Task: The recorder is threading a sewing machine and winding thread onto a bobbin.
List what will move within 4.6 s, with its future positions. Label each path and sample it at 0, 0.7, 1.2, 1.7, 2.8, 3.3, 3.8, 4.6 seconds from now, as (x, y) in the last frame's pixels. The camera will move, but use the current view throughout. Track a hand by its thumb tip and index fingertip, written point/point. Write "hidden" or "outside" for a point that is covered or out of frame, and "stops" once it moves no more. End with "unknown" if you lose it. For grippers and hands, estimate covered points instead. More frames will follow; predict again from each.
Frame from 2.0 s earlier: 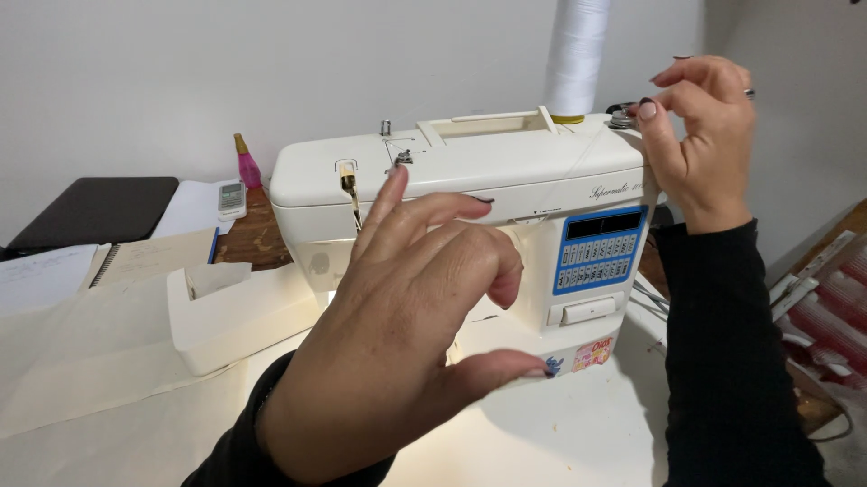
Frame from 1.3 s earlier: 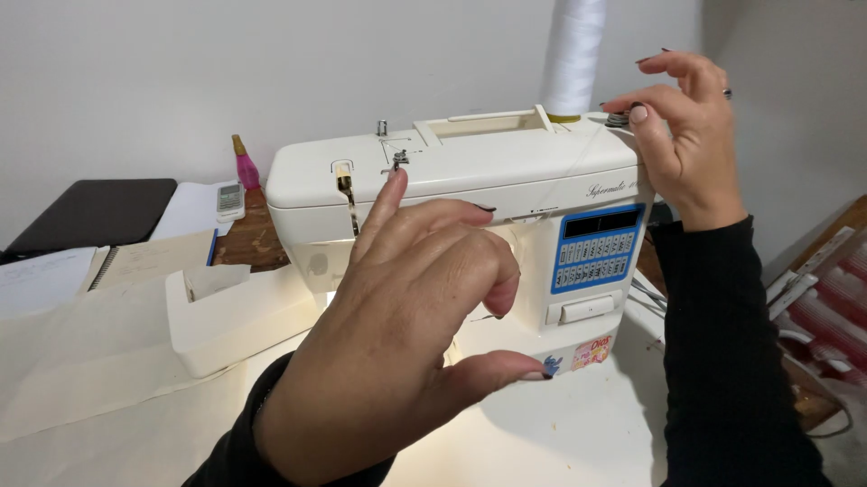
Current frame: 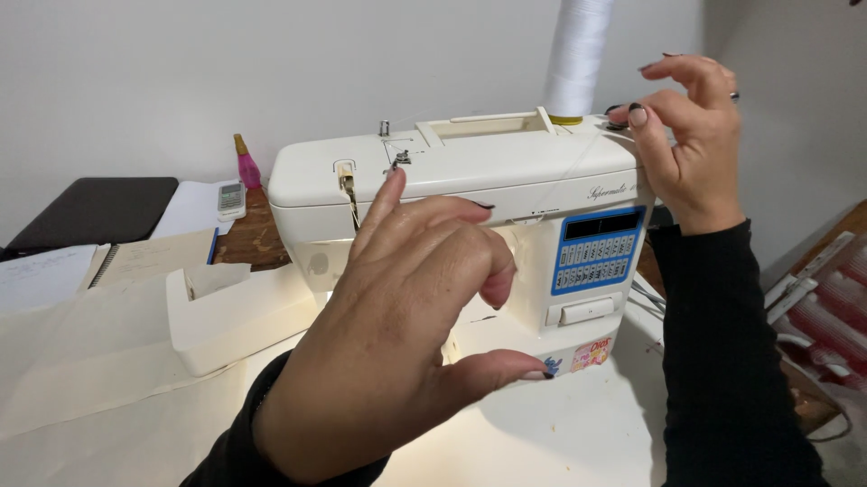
left hand: (533, 378)/(489, 297) (547, 377)/(493, 286) (542, 372)/(494, 283) (546, 375)/(494, 278) (536, 354)/(496, 251) (525, 345)/(486, 259) (533, 360)/(487, 273) (536, 374)/(482, 296)
right hand: (641, 108)/(629, 120) (650, 115)/(644, 123) (648, 119)/(642, 121) (649, 122)/(643, 120) (650, 122)/(641, 120) (656, 126)/(642, 124) (653, 125)/(633, 121) (646, 120)/(627, 114)

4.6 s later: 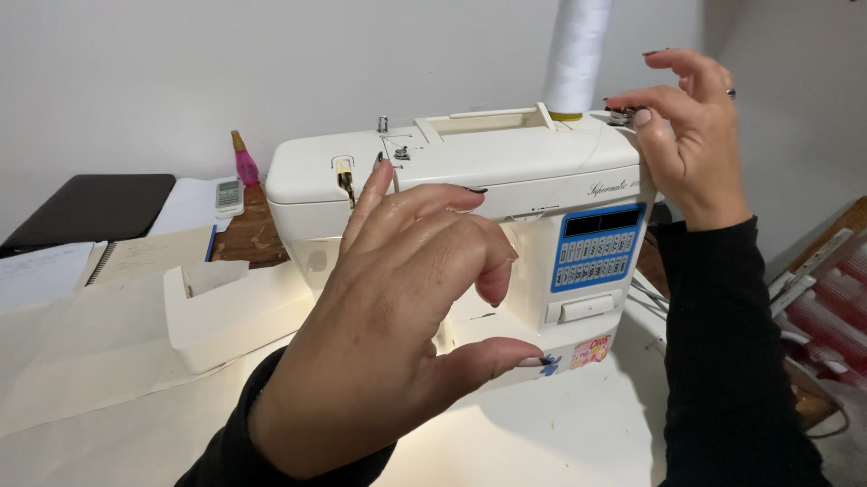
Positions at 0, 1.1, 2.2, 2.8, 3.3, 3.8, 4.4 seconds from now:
right hand: (647, 120)/(628, 114) (645, 122)/(625, 119) (649, 111)/(625, 122) (640, 108)/(630, 118) (649, 109)/(640, 120) (647, 117)/(640, 128) (648, 106)/(642, 115)

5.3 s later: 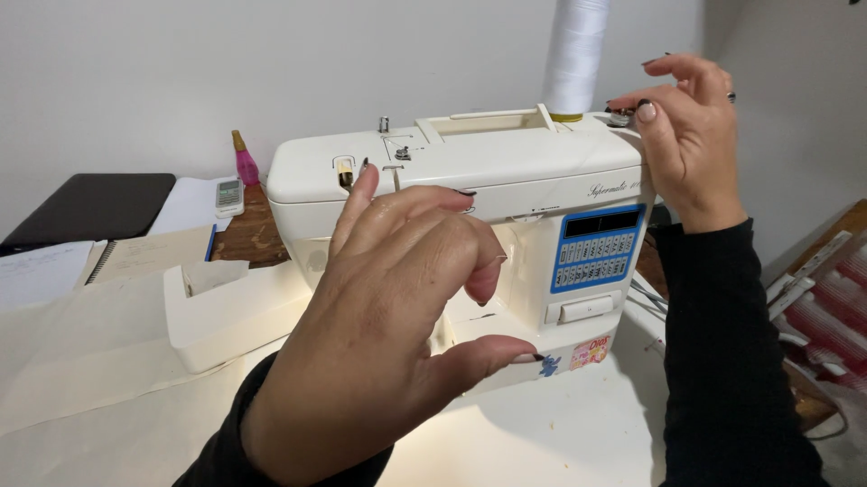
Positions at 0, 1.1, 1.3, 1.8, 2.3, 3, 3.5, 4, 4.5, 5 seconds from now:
left hand: (538, 369)/(473, 289) (538, 382)/(467, 305) (538, 384)/(466, 312) (534, 380)/(471, 308) (538, 389)/(466, 314) (534, 393)/(466, 321) (528, 389)/(469, 326) (541, 417)/(472, 353) (540, 426)/(471, 368) (540, 424)/(472, 366)
right hand: (646, 108)/(626, 109) (648, 113)/(643, 131) (654, 114)/(635, 125) (644, 107)/(629, 121) (650, 109)/(642, 129) (642, 115)/(625, 123) (644, 114)/(639, 130) (649, 114)/(645, 123) (649, 117)/(628, 116) (643, 118)/(633, 119)

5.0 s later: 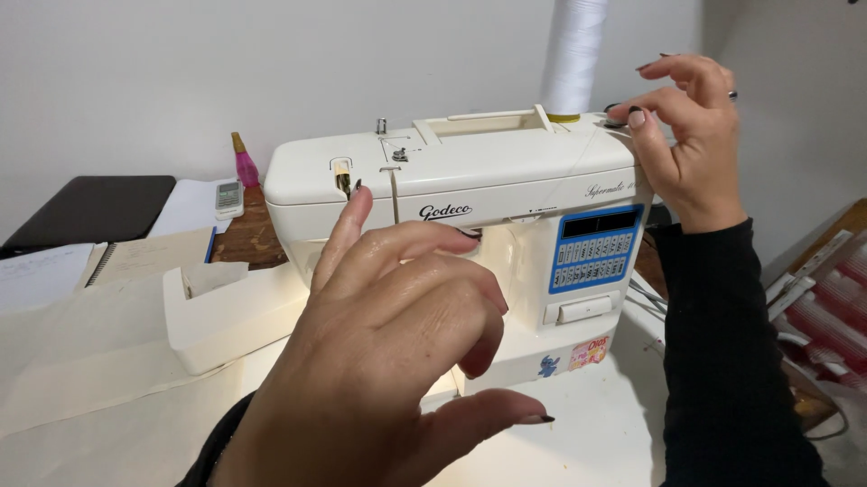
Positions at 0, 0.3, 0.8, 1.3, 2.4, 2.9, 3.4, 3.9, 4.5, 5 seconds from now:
left hand: (538, 427)/(468, 369) (538, 426)/(467, 373) (539, 438)/(465, 378) (540, 441)/(466, 386) (546, 416)/(464, 339) (541, 406)/(464, 327) (539, 396)/(478, 296) (540, 386)/(474, 287) (536, 377)/(474, 285) (535, 398)/(481, 303)
right hand: (642, 117)/(632, 117) (644, 122)/(634, 121) (653, 120)/(630, 118) (651, 121)/(638, 125) (654, 127)/(631, 118) (650, 125)/(635, 125) (655, 126)/(636, 123) (653, 112)/(627, 122) (661, 108)/(635, 125) (651, 106)/(619, 112)

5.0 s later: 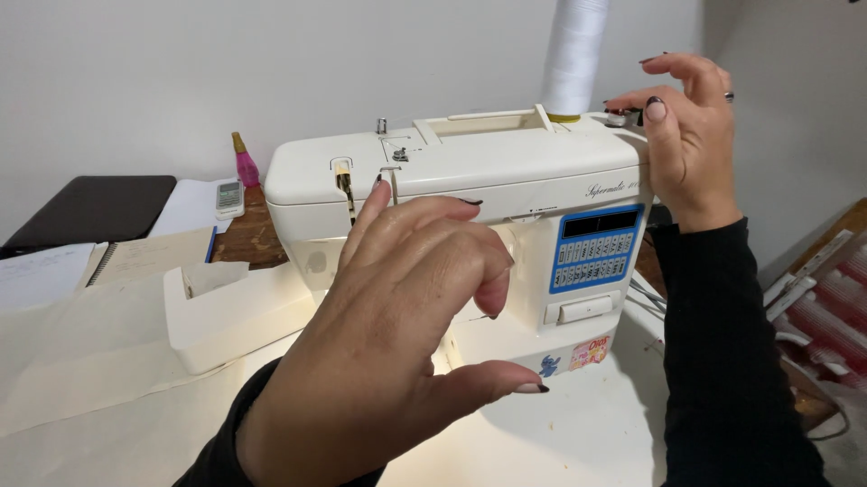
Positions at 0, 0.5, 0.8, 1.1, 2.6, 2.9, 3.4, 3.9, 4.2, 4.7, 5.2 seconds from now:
left hand: (538, 397)/(484, 301) (538, 406)/(484, 318) (537, 410)/(482, 324) (540, 415)/(480, 323) (536, 436)/(483, 360) (545, 429)/(480, 347) (545, 422)/(477, 335) (549, 428)/(484, 331) (546, 411)/(480, 318) (544, 417)/(477, 317) (549, 419)/(482, 309)
right hand: (655, 106)/(622, 112) (656, 104)/(631, 121) (655, 106)/(633, 119) (655, 109)/(629, 119) (651, 110)/(633, 120) (647, 111)/(632, 119) (655, 113)/(640, 125) (653, 114)/(626, 111) (652, 113)/(624, 114) (661, 115)/(639, 126) (663, 111)/(635, 118)

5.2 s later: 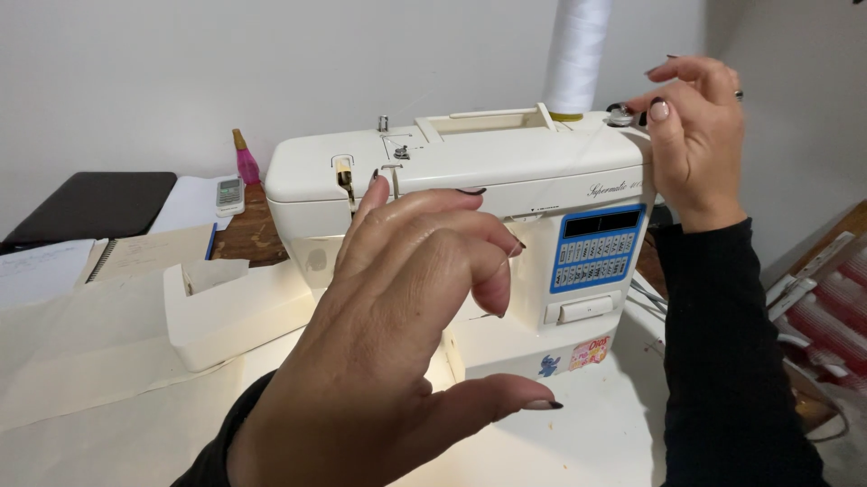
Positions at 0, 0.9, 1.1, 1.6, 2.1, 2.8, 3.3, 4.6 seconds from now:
left hand: (552, 417)/(485, 308) (546, 404)/(489, 302) (545, 402)/(488, 308) (545, 400)/(483, 298) (539, 403)/(485, 304) (543, 418)/(488, 318) (543, 413)/(486, 308) (555, 406)/(500, 291)

